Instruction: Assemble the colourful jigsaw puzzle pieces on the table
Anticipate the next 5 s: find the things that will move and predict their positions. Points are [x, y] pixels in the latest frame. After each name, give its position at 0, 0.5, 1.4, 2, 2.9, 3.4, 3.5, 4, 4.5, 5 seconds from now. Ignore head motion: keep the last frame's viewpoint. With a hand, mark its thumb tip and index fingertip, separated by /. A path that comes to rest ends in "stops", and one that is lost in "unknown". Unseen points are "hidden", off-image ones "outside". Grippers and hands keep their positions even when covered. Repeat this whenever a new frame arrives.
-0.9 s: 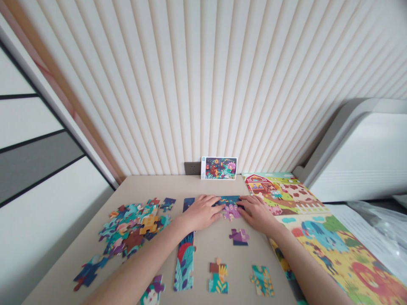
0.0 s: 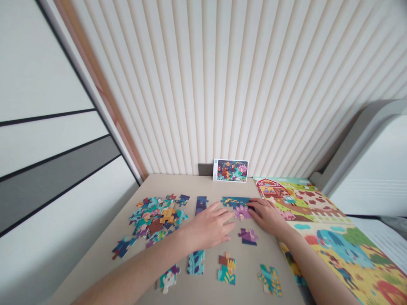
left hand: [232, 241]/[236, 228] [175, 212]/[180, 206] [186, 204]/[188, 200] [134, 196]/[135, 195] [142, 203]/[142, 204] [148, 201]/[149, 202] [152, 202]/[152, 202] [156, 204]/[154, 202] [158, 211]/[158, 208] [164, 205]/[165, 204]

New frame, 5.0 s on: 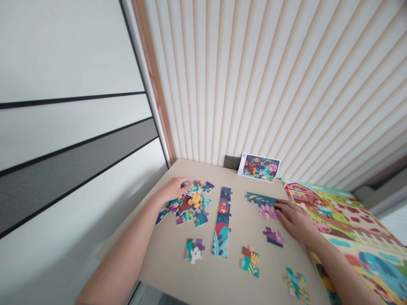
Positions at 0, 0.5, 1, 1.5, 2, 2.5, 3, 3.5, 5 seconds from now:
yellow-orange puzzle piece: [196, 201] [195, 202] [194, 186] [195, 179] hidden hidden hidden hidden hidden
left hand: [192, 188]/[192, 187] [197, 195]/[198, 186] [194, 179]/[195, 179] [194, 175]/[195, 175] [204, 190]/[206, 187] [205, 204]/[208, 192] [202, 196]/[213, 184] [203, 193]/[204, 188] [205, 191]/[208, 183]

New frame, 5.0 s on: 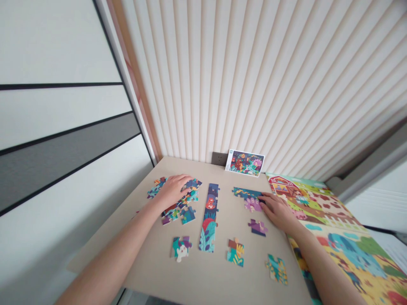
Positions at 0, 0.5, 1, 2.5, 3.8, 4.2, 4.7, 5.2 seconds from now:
left hand: [192, 188]/[195, 181] [190, 185]/[194, 177] [188, 184]/[191, 177] [168, 216]/[173, 201] [183, 203]/[185, 196] [185, 209]/[183, 199] [186, 210]/[181, 200] [188, 214]/[190, 200]
right hand: [263, 205]/[258, 199] [272, 197]/[267, 193] [267, 200]/[262, 197] [266, 260]/[259, 250] [269, 264]/[262, 254] stops

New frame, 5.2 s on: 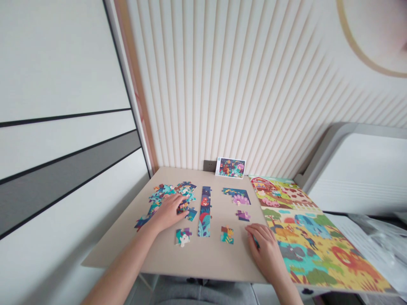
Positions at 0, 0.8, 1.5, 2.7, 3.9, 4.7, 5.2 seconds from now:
dark red-brown puzzle piece: [165, 210] [165, 210] [165, 210] [165, 210] [161, 210] [166, 206] [171, 197]
blue puzzle piece with orange leaves: [184, 206] [182, 202] [212, 214] [196, 229] [179, 207] stops
left hand: [187, 210]/[188, 199] [186, 206]/[187, 194] [223, 221]/[215, 207] [197, 236]/[197, 224] [162, 216]/[168, 205] [168, 212]/[172, 199] [171, 202]/[172, 189]
right hand: [251, 236]/[246, 231] [251, 236]/[245, 230] [234, 225]/[227, 222] [247, 238]/[244, 242] [244, 244]/[243, 247] stops

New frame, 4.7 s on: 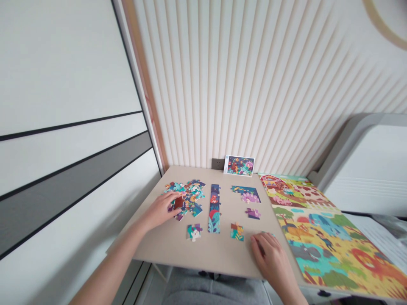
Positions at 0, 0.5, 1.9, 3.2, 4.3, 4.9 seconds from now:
dark red-brown puzzle piece: [177, 202] [181, 194] hidden hidden hidden hidden
left hand: [180, 209]/[183, 196] [182, 199]/[182, 187] [206, 189]/[201, 178] [201, 187]/[204, 180] [201, 186]/[204, 180] [193, 190]/[193, 185]

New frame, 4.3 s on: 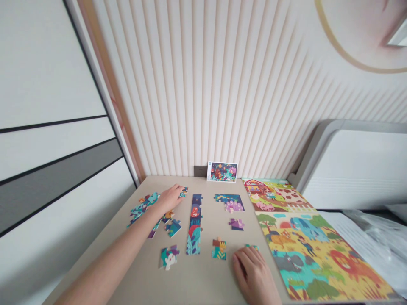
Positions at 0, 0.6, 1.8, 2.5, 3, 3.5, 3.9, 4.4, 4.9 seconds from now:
left hand: [182, 197]/[185, 190] [172, 204]/[172, 197] [167, 197]/[167, 196] [175, 205]/[172, 200] [171, 198]/[171, 195] [174, 208]/[174, 205] [174, 206]/[175, 197] [155, 210]/[159, 201] [134, 237]/[138, 226]

